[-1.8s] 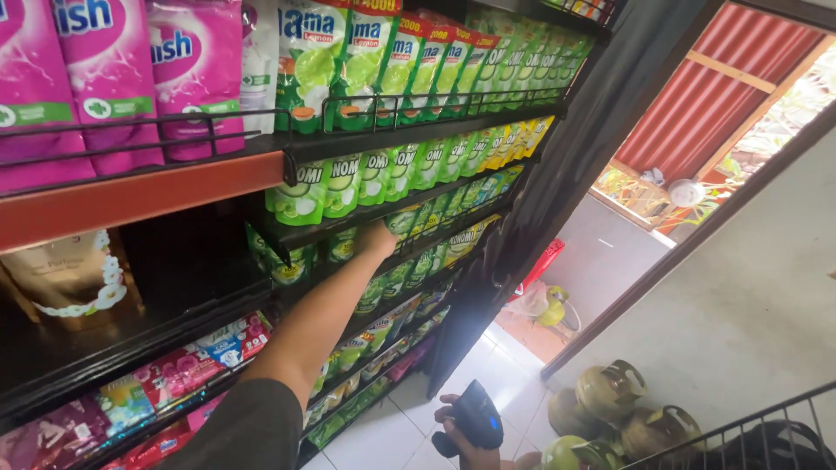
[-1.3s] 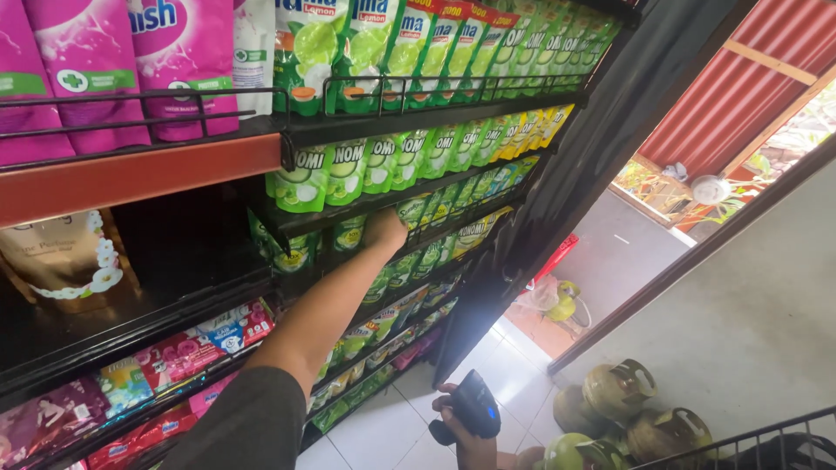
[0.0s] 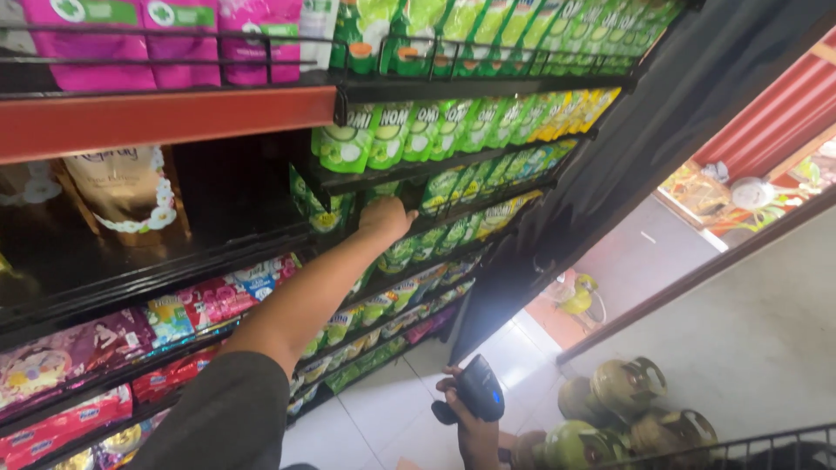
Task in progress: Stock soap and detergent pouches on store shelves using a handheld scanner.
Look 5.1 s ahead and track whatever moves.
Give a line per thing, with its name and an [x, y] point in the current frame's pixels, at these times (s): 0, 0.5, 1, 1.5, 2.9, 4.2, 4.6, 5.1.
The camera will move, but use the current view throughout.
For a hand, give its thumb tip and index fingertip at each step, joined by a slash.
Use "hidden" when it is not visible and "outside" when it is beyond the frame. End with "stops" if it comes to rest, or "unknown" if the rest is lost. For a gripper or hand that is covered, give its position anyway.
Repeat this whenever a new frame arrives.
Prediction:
black handheld barcode scanner: [477, 389] [475, 445] outside outside outside outside hidden hidden
left hand: [417, 215]/[395, 214] [408, 234]/[399, 221] outside outside outside outside unknown
right hand: [448, 392]/[452, 371] [444, 444]/[456, 420] outside outside outside outside unknown

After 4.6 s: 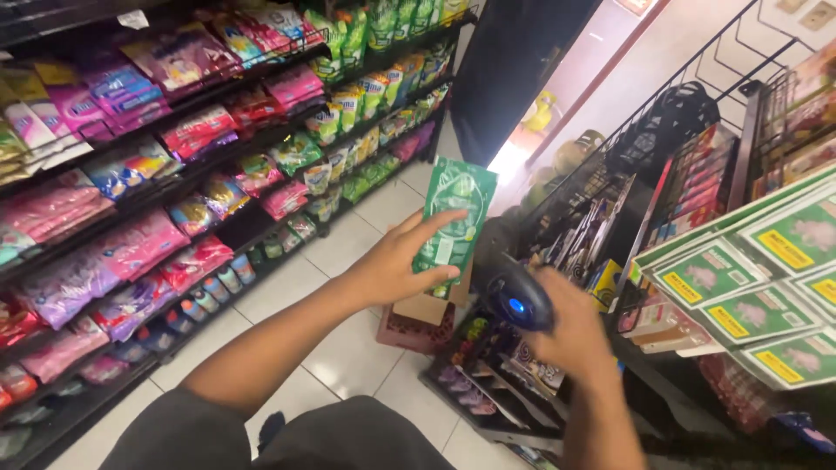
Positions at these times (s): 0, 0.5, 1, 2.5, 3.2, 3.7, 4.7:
black handheld barcode scanner: [515, 292] [499, 291] [510, 263] [422, 283] [415, 146] [457, 116] [476, 119]
green dish soap pouch: [453, 225] [444, 205] [441, 198] [426, 211] [379, 93] outside outside
left hand: [453, 268]/[466, 212] [433, 268]/[455, 196] [441, 269]/[449, 179] [404, 232]/[410, 202] [379, 105]/[382, 94] outside outside
right hand: [520, 312]/[521, 272] [515, 327]/[514, 285] [452, 276]/[486, 234] [417, 289]/[417, 260] [389, 149]/[413, 122] [435, 121]/[451, 95] [453, 124]/[459, 103]

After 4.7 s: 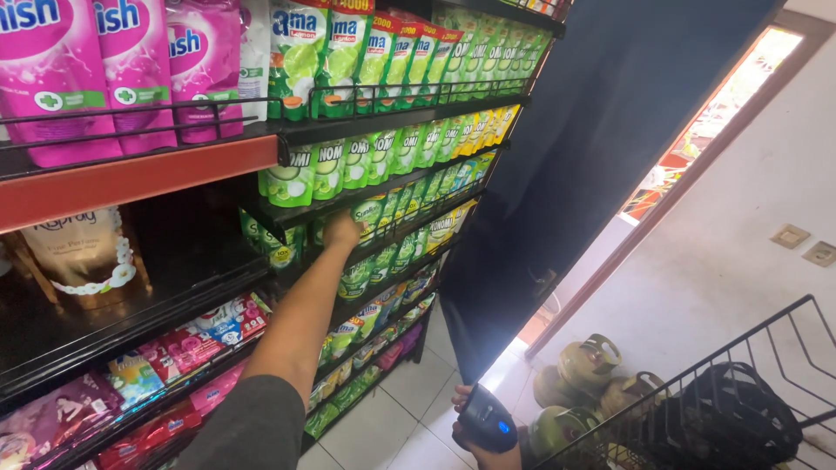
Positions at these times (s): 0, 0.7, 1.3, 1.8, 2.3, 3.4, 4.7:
black handheld barcode scanner: [487, 420] [487, 422] outside outside outside outside outside
left hand: [367, 225]/[354, 210] [372, 233]/[356, 222] outside outside outside outside outside
right hand: [454, 427]/[462, 391] [456, 432]/[462, 403] outside outside outside outside outside

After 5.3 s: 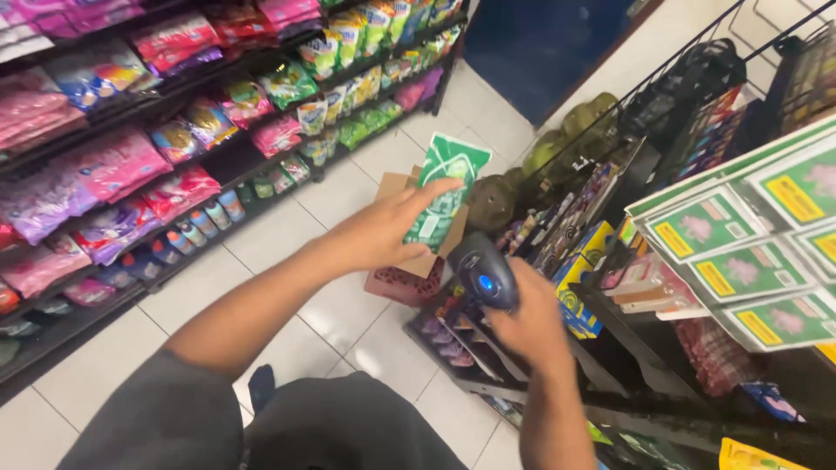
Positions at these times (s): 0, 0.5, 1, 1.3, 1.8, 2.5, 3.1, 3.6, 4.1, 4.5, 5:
black handheld barcode scanner: [483, 273] [470, 279] [485, 279] [407, 302] [394, 257] [428, 104] [481, 55] [479, 37] [481, 53] [475, 50] [441, 131]
green dish soap pouch: [444, 191] [409, 168] [403, 169] [384, 213] [382, 172] [364, 23] outside outside outside hidden hidden
left hand: [423, 256]/[458, 181] [393, 239]/[422, 150] [401, 248]/[417, 153] [393, 237]/[335, 172] [352, 182]/[363, 155] [364, 44]/[364, 35] outside outside outside outside outside/[146, 18]
right hand: [492, 301]/[491, 268] [487, 305]/[484, 271] [490, 309]/[497, 276] [411, 319]/[419, 255] [376, 273]/[389, 228] [403, 116]/[430, 80] [464, 65]/[479, 38] [464, 48]/[475, 23] [464, 63]/[477, 36] [456, 60]/[469, 33] [423, 143]/[432, 122]

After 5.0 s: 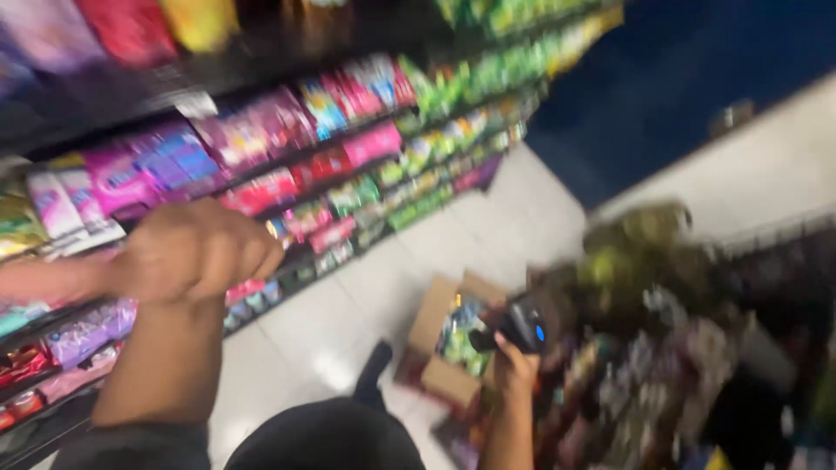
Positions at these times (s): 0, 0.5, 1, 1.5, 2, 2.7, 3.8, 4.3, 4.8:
black handheld barcode scanner: [522, 325] outside outside [505, 444] [493, 453] outside outside outside outside
green dish soap pouch: hidden hidden hidden hidden [468, 344] [458, 359] outside outside [374, 457]
left hand: [127, 271]/[192, 284] [270, 442]/[245, 448] [359, 381]/[357, 380] [439, 380]/[437, 376] [468, 366]/[458, 353] [454, 369]/[447, 347] outside outside outside/[371, 443]
right hand: [498, 336]/[512, 307] outside outside [493, 461]/[492, 457] [479, 461]/[479, 461] outside outside outside outside

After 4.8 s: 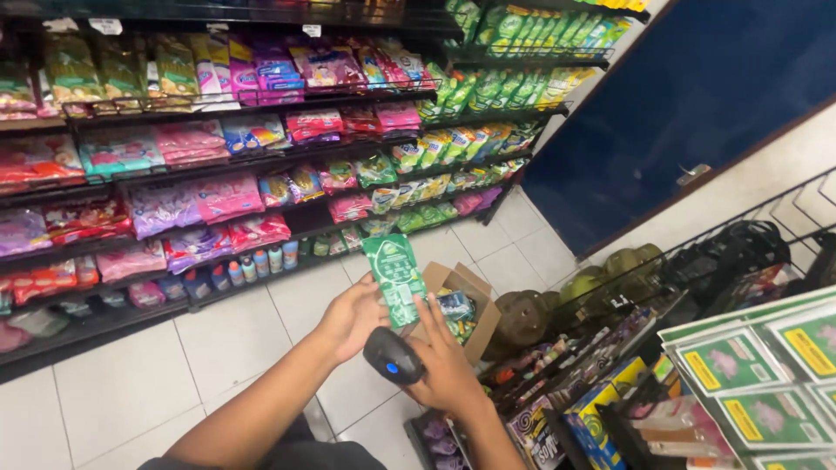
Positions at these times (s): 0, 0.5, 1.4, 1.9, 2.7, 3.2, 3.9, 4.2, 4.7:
black handheld barcode scanner: [393, 356] [449, 279] [557, 136] [576, 131] [575, 156] [571, 159] [565, 164] [563, 168] [561, 172]
green dish soap pouch: [396, 278] [411, 226] [499, 73] [483, 50] [440, 68] [437, 70] [439, 61] stops
left hand: [383, 288]/[395, 268] [409, 226]/[415, 210] [503, 79]/[488, 78] [488, 47]/[481, 42] [478, 66]/[466, 61] [478, 66]/[468, 59] [483, 65]/[468, 57] [480, 68]/[463, 65] [480, 71]/[460, 65]
right hand: [401, 370]/[402, 343] [420, 275]/[441, 237] [539, 141]/[567, 121] [558, 134]/[579, 112] [557, 158]/[573, 140] [555, 163]/[568, 144] [549, 170]/[559, 151] [549, 173]/[558, 154] [547, 176]/[556, 158]

